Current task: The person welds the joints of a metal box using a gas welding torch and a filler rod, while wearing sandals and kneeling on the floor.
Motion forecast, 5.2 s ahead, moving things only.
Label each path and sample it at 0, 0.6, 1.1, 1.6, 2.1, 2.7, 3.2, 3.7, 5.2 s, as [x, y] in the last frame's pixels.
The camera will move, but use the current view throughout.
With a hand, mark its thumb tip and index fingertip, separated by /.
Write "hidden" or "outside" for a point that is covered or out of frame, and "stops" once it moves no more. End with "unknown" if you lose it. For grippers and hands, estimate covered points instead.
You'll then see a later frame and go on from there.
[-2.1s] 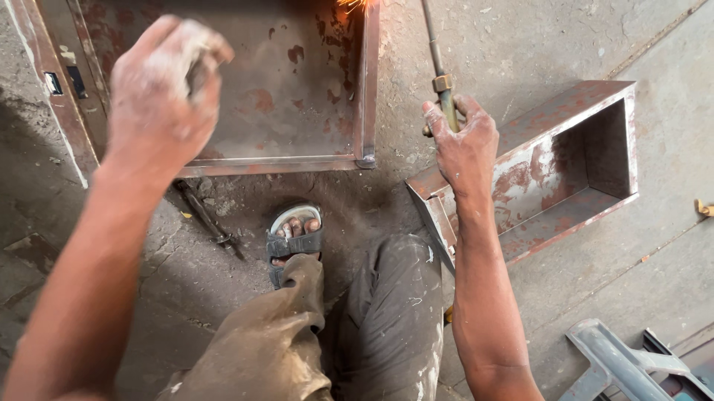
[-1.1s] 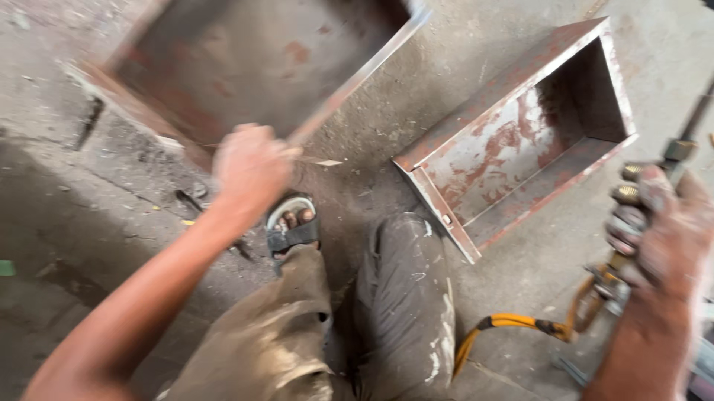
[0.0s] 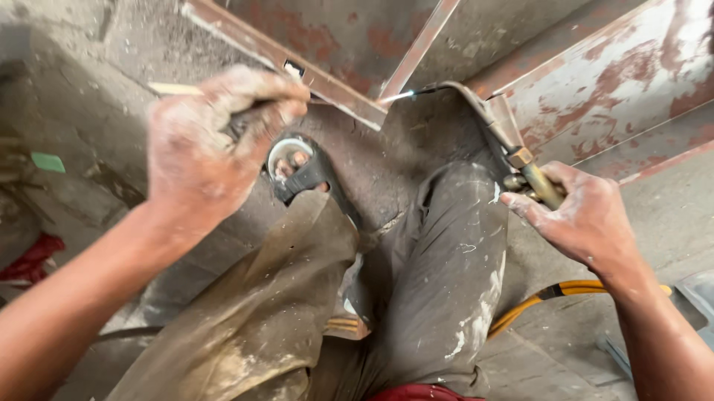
gas welding torch: [520, 158] [555, 154] [509, 183] [503, 186] [503, 186] stops
thin filler rod: [229, 94] [273, 128] [357, 47] [357, 48] [359, 45] stops
left hand: [292, 97]/[293, 89] [292, 136]/[299, 138] [385, 69]/[384, 62] [386, 73]/[385, 64] [388, 71]/[386, 64] [391, 70]/[390, 62] [394, 74]/[390, 67] [395, 68]/[392, 59] [391, 72]/[388, 66]
right hand: [509, 198]/[539, 184] [534, 200]/[555, 182] [507, 208]/[521, 189] [502, 212]/[516, 192] [501, 213]/[518, 196] stops

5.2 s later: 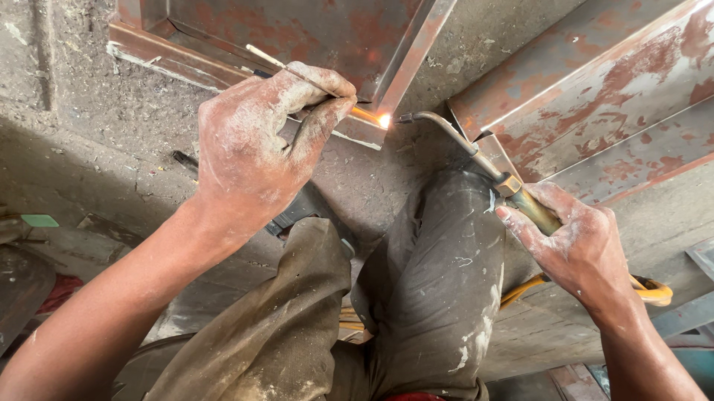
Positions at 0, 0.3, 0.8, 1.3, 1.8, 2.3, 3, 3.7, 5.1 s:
thin filler rod: [301, 77] [304, 75] [309, 77] [310, 77] [312, 79] [311, 79] [315, 79] stops
right hand: [506, 218]/[523, 190] [505, 218]/[522, 191] [504, 218]/[520, 190] [505, 217]/[519, 189] [503, 217]/[518, 189] [501, 217]/[515, 188] [500, 216]/[515, 188] [498, 218]/[512, 191] [496, 221]/[509, 194]

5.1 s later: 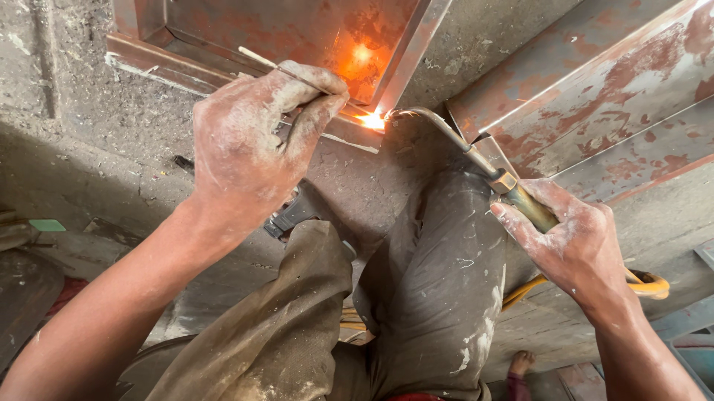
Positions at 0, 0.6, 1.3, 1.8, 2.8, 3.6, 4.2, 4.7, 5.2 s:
gas welding torch: [503, 182] [499, 182] [556, 173] [495, 157] [360, 160] stops
thin filler rod: [299, 79] [323, 80] outside outside [45, 93] [47, 85] [40, 79] [64, 78] [55, 76]
left hand: [337, 103]/[333, 95] [355, 103]/[346, 96] [14, 61]/[19, 83] [8, 149]/[31, 144] [108, 103]/[87, 89] [110, 100]/[91, 85] [106, 94]/[87, 79] [117, 95]/[98, 80] [113, 95]/[95, 77]
right hand: [501, 216]/[515, 187] [497, 215]/[512, 186] [538, 203]/[556, 188] [482, 195]/[495, 165] [358, 190]/[377, 163] [357, 192]/[377, 165] [358, 191]/[377, 164] [359, 193]/[379, 167] [363, 193]/[382, 168]

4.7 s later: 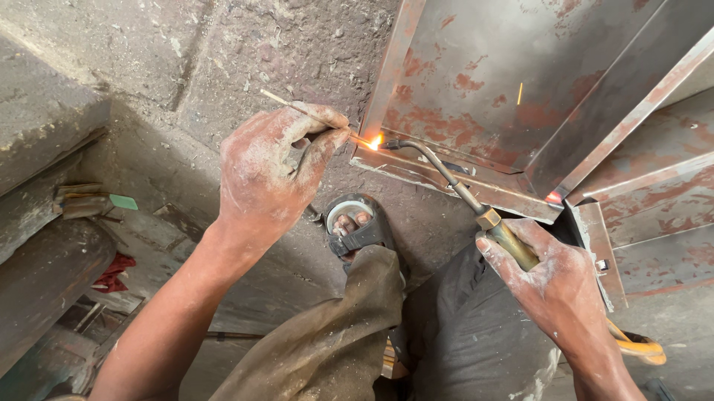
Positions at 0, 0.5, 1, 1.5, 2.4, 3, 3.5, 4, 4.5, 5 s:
gas welding torch: [489, 219] [490, 220] [489, 220] [490, 218] [483, 216] [483, 214] [481, 216] [480, 216] stops

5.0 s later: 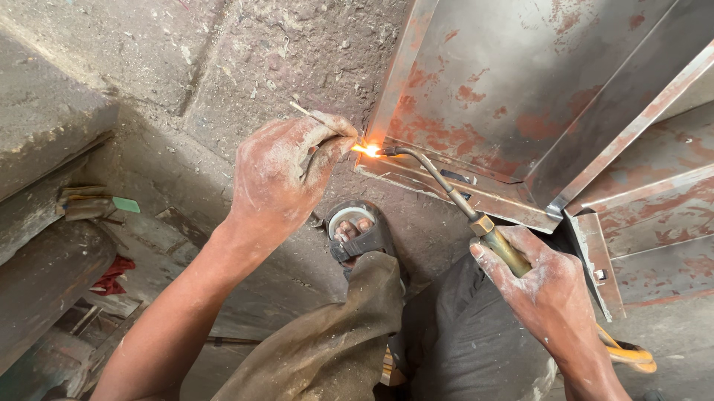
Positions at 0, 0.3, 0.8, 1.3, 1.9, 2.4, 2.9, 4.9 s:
gas welding torch: [482, 225] [484, 223] [484, 221] [484, 221] [479, 219] [479, 222] [489, 221] outside
right hand: [478, 255]/[494, 234] [479, 253]/[496, 231] [479, 251]/[497, 229] [480, 251]/[497, 229] [474, 248]/[492, 228] [475, 251]/[491, 228] [483, 250]/[500, 229] outside

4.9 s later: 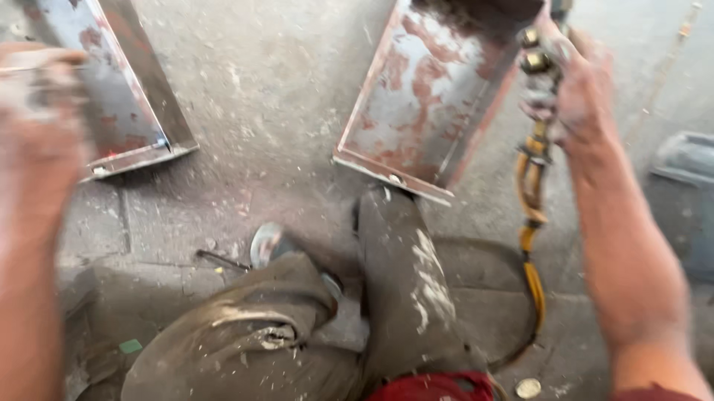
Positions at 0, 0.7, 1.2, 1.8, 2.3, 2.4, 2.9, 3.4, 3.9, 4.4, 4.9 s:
gas welding torch: [558, 11] [605, 136] [505, 214] [478, 219] stops
thin filler rod: hidden hidden [352, 125] [398, 151] stops
narrow sheet-metal box: [435, 95] [408, 69] [402, 113] stops
right hand: [553, 34]/[541, 53] [592, 154]/[596, 157] [506, 224]/[514, 226] [485, 233]/[491, 225] stops

